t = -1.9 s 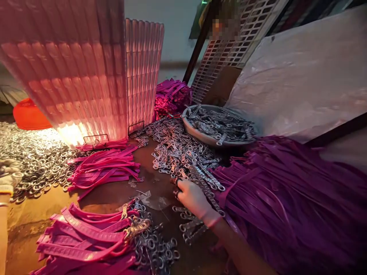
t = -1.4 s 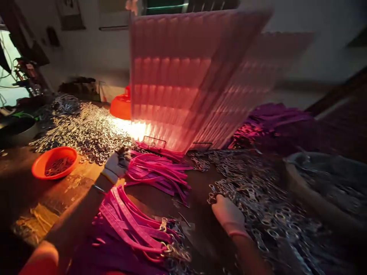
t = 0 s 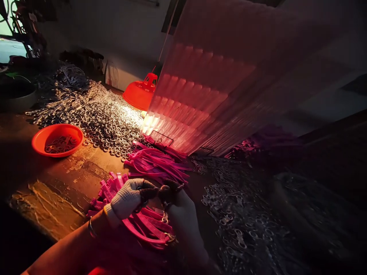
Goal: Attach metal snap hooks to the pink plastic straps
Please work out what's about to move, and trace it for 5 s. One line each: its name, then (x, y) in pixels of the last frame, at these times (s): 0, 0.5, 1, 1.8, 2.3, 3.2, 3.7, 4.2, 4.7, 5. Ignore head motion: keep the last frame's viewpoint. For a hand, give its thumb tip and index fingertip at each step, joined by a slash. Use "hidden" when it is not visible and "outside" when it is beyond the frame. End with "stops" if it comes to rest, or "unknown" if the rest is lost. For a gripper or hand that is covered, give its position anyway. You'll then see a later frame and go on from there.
handful of metal snap hooks: (143, 200) (153, 209) (162, 207) (148, 198) (146, 200) (143, 204) hidden hidden hidden (148, 206)
metal snap hook clasp: (163, 197) (167, 208) (174, 206) (164, 170) (168, 192) (171, 209) (169, 205) (172, 212) (174, 222) (185, 237)
pink plastic strap: hidden hidden hidden (154, 164) (157, 175) (157, 212) (153, 218) (152, 221) (161, 206) (163, 215)
left hand: (155, 188)/(154, 192) (166, 205)/(157, 212) (175, 198)/(168, 205) (156, 181)/(161, 186) unknown
right hand: (160, 191)/(161, 181) (169, 211)/(160, 203) (177, 215)/(174, 214) (165, 171)/(163, 172) (164, 191)/(166, 199) (175, 214)/(163, 200) (176, 213)/(171, 215) (175, 221)/(172, 214) (178, 225)/(176, 217) (210, 218)/(207, 213)

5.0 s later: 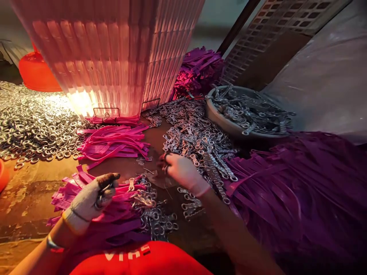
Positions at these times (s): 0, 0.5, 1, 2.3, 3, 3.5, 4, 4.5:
handful of metal snap hooks: (101, 199) (117, 193) (112, 200) (112, 186) (105, 194) (105, 193) (102, 200) hidden
metal snap hook clasp: hidden (174, 155) (123, 189) (128, 181) (147, 146) (144, 158) (134, 182) (120, 218)
pink plastic strap: hidden hidden hidden hidden hidden (125, 151) (118, 168) (98, 196)
left hand: (115, 177)/(119, 177) (123, 179)/(126, 174) (124, 189)/(120, 186) (119, 166)/(120, 175) (113, 175)/(118, 175) (111, 174)/(117, 174) (110, 178)/(114, 178) (114, 219)/(121, 211)
right hand: (166, 166)/(164, 164) (176, 158)/(175, 157) (119, 194)/(116, 182) (130, 175)/(128, 180) (146, 143)/(143, 145) (141, 158)/(141, 158) (135, 169)/(132, 178) (123, 222)/(116, 212)

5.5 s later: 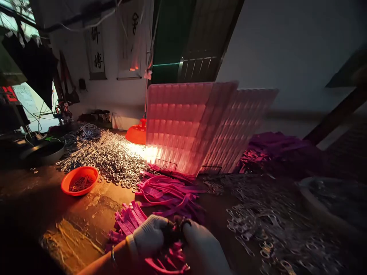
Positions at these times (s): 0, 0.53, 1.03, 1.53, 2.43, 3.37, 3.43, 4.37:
handful of metal snap hooks: hidden hidden (147, 210) (181, 233) (182, 226) hidden hidden hidden
metal snap hook clasp: (177, 228) (177, 232) (198, 260) hidden hidden hidden hidden hidden
pink plastic strap: (169, 264) (166, 245) (170, 228) hidden hidden hidden hidden hidden
metal snap hook clasp: hidden hidden hidden (240, 240) (195, 232) (216, 245) (216, 245) (196, 231)
pink plastic strap: hidden hidden hidden hidden hidden hidden (194, 188) (180, 244)
left hand: (181, 231)/(175, 242) (178, 234)/(174, 240) (158, 198)/(161, 198) (187, 215)/(188, 220) (193, 223)/(186, 233) unknown
right hand: (192, 238)/(182, 235) (183, 243)/(182, 240) (209, 258)/(209, 255) (243, 245)/(240, 244) (197, 235)/(188, 217) (217, 242)/(211, 247) (218, 245)/(210, 247) (208, 241)/(202, 246)

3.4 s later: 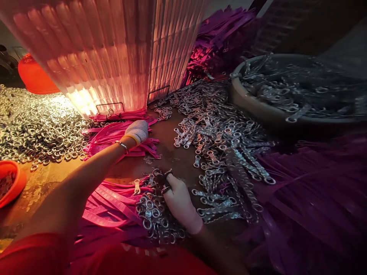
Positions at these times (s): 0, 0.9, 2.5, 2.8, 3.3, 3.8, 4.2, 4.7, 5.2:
handful of metal snap hooks: hidden hidden (118, 206) (116, 215) (114, 229) (120, 203) hidden hidden hidden
metal snap hook clasp: (161, 182) (139, 190) hidden hidden hidden hidden hidden hidden hidden
pink plastic strap: (139, 135) (125, 214) hidden hidden hidden hidden hidden hidden hidden
metal snap hook clasp: hidden hidden (175, 145) (175, 149) (139, 214) (136, 191) (151, 148) (137, 188) (134, 199)
pink plastic strap: hidden hidden hidden hidden hidden hidden (131, 146) (104, 171) (114, 181)
left hand: (150, 131)/(149, 131) (135, 190)/(132, 197) (132, 194)/(138, 176) (129, 200)/(139, 186) (135, 204)/(132, 211) (132, 178)/(129, 190) (133, 173)/(139, 175) (130, 185)/(134, 184) (128, 211)/(132, 212)
right hand: (162, 181)/(157, 185) (151, 192)/(148, 196) (173, 144)/(175, 144) (174, 152)/(172, 149) (140, 208)/(134, 209) (143, 193)/(140, 194) (151, 148)/(149, 147) (141, 190)/(134, 186) (148, 205)/(141, 207)

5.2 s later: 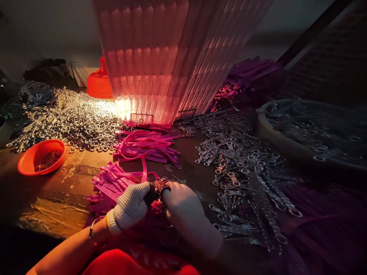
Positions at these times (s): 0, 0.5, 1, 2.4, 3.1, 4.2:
metal snap hook clasp: (160, 189) (155, 198) (172, 198) hidden hidden hidden
pink plastic strap: (144, 170) (145, 175) (145, 183) hidden hidden hidden
metal snap hook clasp: hidden hidden hidden (158, 191) (182, 172) (164, 187)
pink plastic strap: hidden hidden hidden hidden (162, 145) (147, 169)
left hand: (154, 196)/(157, 199) (149, 200)/(153, 206) (130, 178)/(132, 175) (154, 193)/(148, 199) (171, 146)/(169, 147) (160, 182)/(153, 193)
right hand: (172, 197)/(164, 198) (165, 205)/(161, 203) (184, 188)/(180, 185) (162, 197)/(154, 197) (181, 175)/(173, 171) (170, 193)/(166, 192)

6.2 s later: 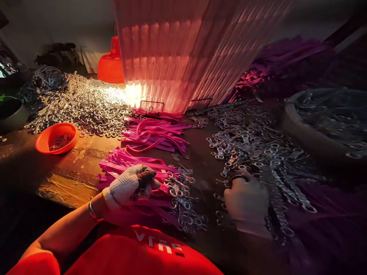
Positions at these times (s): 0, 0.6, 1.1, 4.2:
handful of metal snap hooks: (142, 189) (152, 206) (157, 209) hidden
metal snap hook clasp: (231, 181) (203, 185) (176, 196) (170, 177)
left hand: (155, 172)/(155, 178) (172, 196)/(175, 206) (178, 206)/(177, 217) (167, 182)/(166, 183)
right hand: (235, 184)/(230, 184) (206, 187)/(196, 176) unknown

